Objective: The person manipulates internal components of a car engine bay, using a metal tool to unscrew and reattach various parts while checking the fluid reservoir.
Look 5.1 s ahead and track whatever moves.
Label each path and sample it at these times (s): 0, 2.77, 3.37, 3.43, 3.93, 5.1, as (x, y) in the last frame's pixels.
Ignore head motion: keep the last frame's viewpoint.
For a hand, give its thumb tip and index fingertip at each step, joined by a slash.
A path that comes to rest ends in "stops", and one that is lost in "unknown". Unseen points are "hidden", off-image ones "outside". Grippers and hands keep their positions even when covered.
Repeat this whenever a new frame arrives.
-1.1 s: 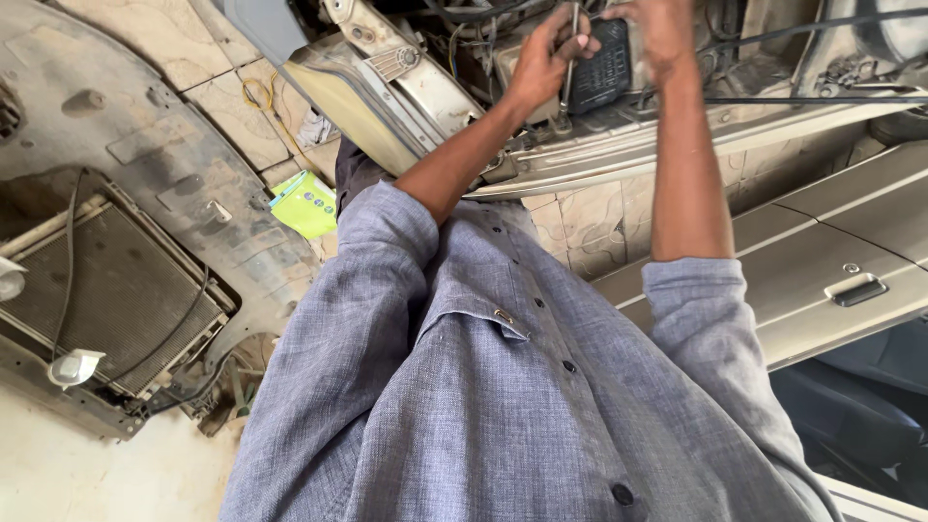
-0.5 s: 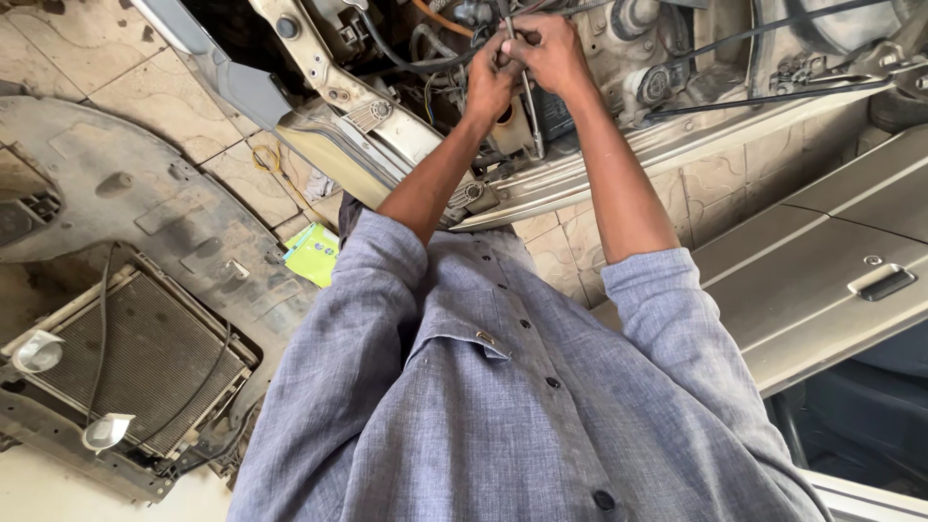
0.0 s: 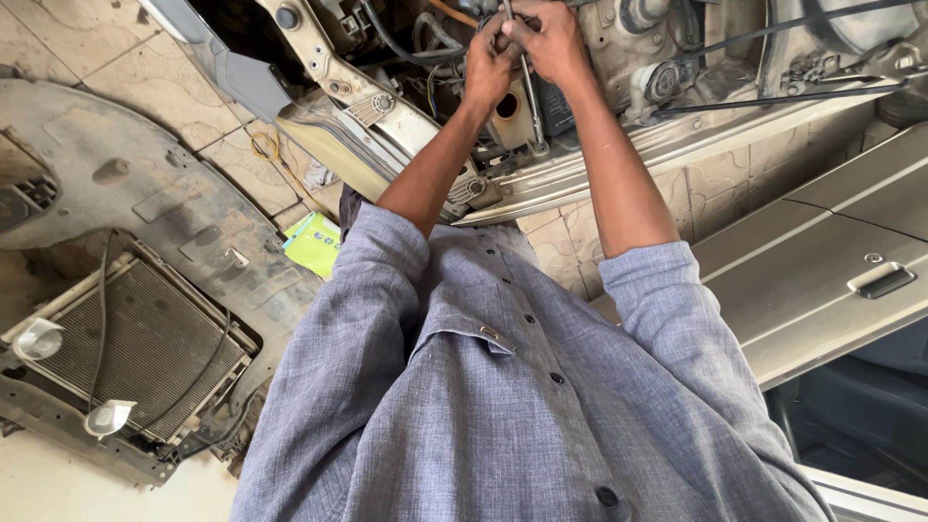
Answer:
metal T-handle socket wrench: (523, 70) (512, 44) (512, 35) (509, 33) (500, 38) (502, 41)
left hand: (520, 39)/(520, 11) outside outside outside outside unknown
right hand: (508, 27)/(504, 13) (504, 57)/(504, 60) (512, 62)/(511, 56) (511, 61)/(507, 60) (502, 63)/(502, 68) (507, 71)/(507, 65)

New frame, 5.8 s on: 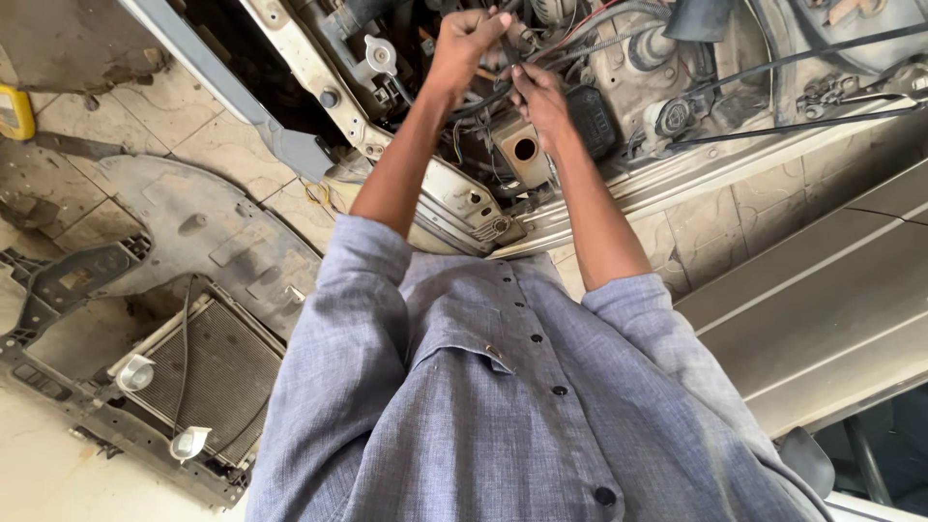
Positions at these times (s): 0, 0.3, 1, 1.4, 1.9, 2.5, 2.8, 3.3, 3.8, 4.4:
metal T-handle socket wrench: (521, 80) (519, 81) (520, 76) (523, 75) (525, 54) (526, 32) (515, 40) (519, 47) (531, 30) (534, 42)
left hand: (502, 26)/(497, 41) (489, 30)/(488, 19) (493, 10)/(491, 12) outside/(513, 1) (512, 5)/outside outside outside outside outside outside
right hand: (515, 70)/(504, 80) (514, 74)/(508, 77) (519, 88)/(513, 81) (522, 84)/(515, 79) (527, 69)/(522, 62) (524, 52)/(527, 43) (526, 58)/(523, 47) (535, 51)/(530, 41) (536, 59)/(537, 45) (542, 58)/(534, 59)

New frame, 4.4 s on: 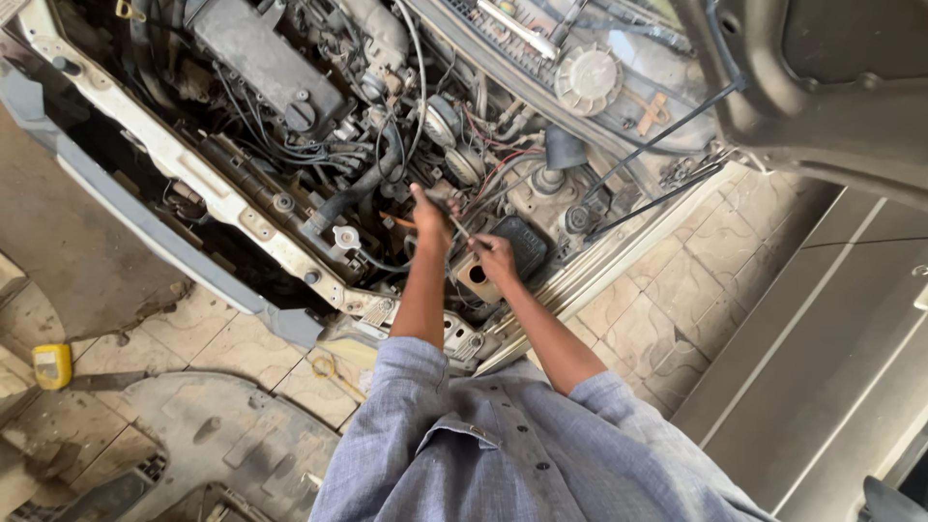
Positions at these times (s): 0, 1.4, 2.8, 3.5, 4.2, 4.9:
metal T-handle socket wrench: (463, 232) (460, 246) (454, 250) stops
left hand: (411, 187)/(436, 196) (440, 193)/(410, 210) (399, 209)/(417, 214) (396, 204)/(419, 200) (388, 210)/(405, 207) (415, 203)/(413, 209)
right hand: (471, 240)/(467, 242) (468, 256)/(468, 250) (465, 261)/(464, 257) stops

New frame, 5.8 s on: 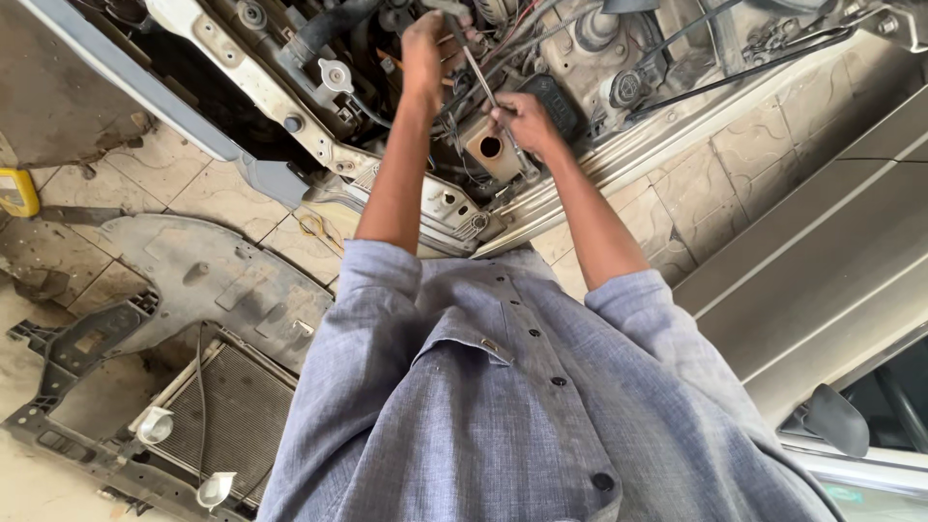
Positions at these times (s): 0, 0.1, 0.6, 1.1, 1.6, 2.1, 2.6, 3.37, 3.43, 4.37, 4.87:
metal T-handle socket wrench: (486, 90) (483, 91) (480, 102) (477, 101) (477, 100) (483, 100) (483, 102) (477, 111) stops
left hand: (438, 21)/(458, 17) (438, 35)/(449, 22) (444, 45)/(449, 36) (437, 46)/(441, 36) (422, 36)/(402, 16) (410, 32)/(413, 43) (409, 39)/(410, 38) (416, 43)/(406, 47) (419, 40)/(407, 50) unknown
right hand: (492, 110)/(485, 109) (491, 114)/(486, 113) (491, 123)/(487, 123) (489, 124)/(485, 124) (489, 125)/(485, 122) (490, 120)/(488, 119) (491, 124)/(488, 122) (489, 130)/(487, 134) stops

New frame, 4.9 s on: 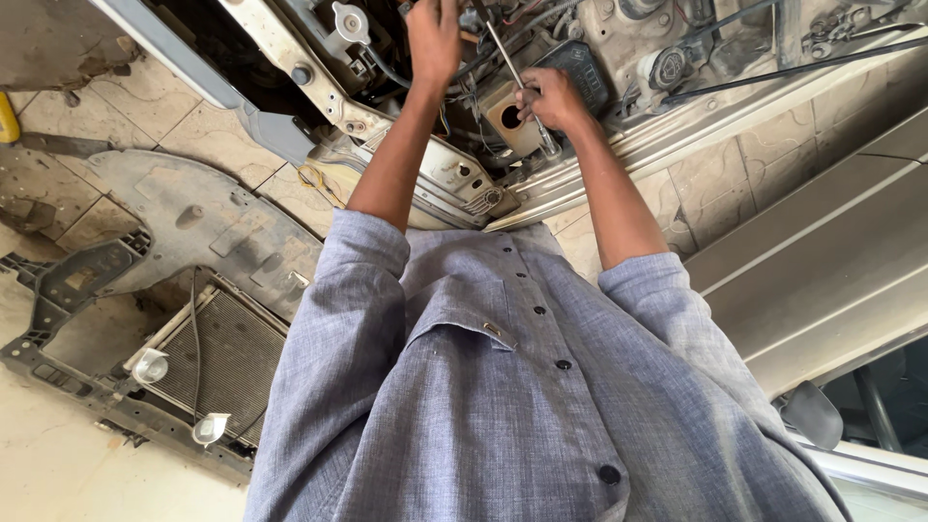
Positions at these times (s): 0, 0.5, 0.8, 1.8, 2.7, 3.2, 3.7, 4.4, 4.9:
metal T-handle socket wrench: (513, 70) (502, 73) (505, 65) (490, 71) (518, 54) (512, 65) (504, 73) (512, 80) (518, 74)
left hand: outside/(450, 3) (464, 6)/(458, 2) outside outside unknown
right hand: (519, 92)/(517, 95) (517, 100)/(515, 89) (517, 97)/(515, 95) (504, 96)/(497, 99) (517, 75)/(511, 75) (512, 86)/(507, 87) (523, 103)/(523, 119) (549, 148)/(538, 125) (544, 145)/(543, 118)

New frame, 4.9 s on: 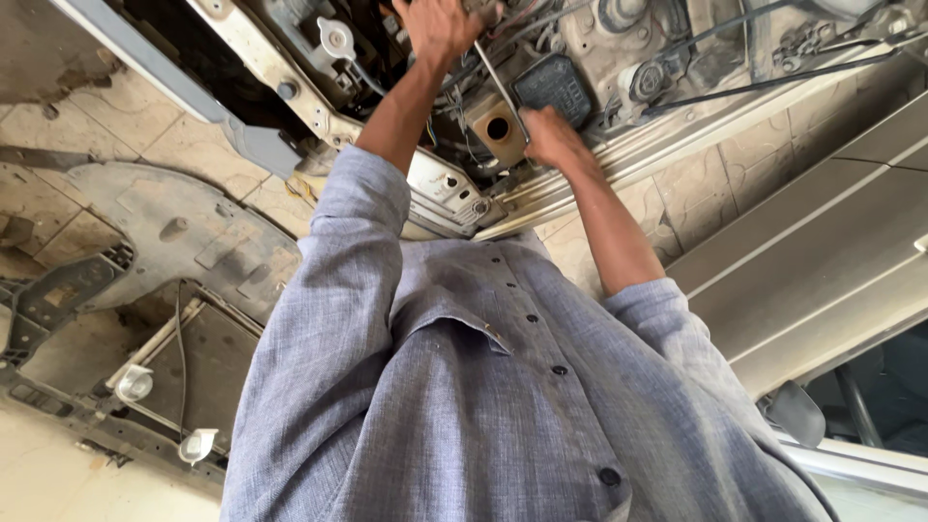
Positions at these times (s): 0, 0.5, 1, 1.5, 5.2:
metal T-handle socket wrench: (499, 84) (489, 80) (503, 78) (500, 97) (625, 198)
right hand: (528, 152)/(525, 126) (520, 154)/(524, 131) (524, 145)/(524, 122) (512, 115)/(516, 98) (633, 259)/(632, 251)

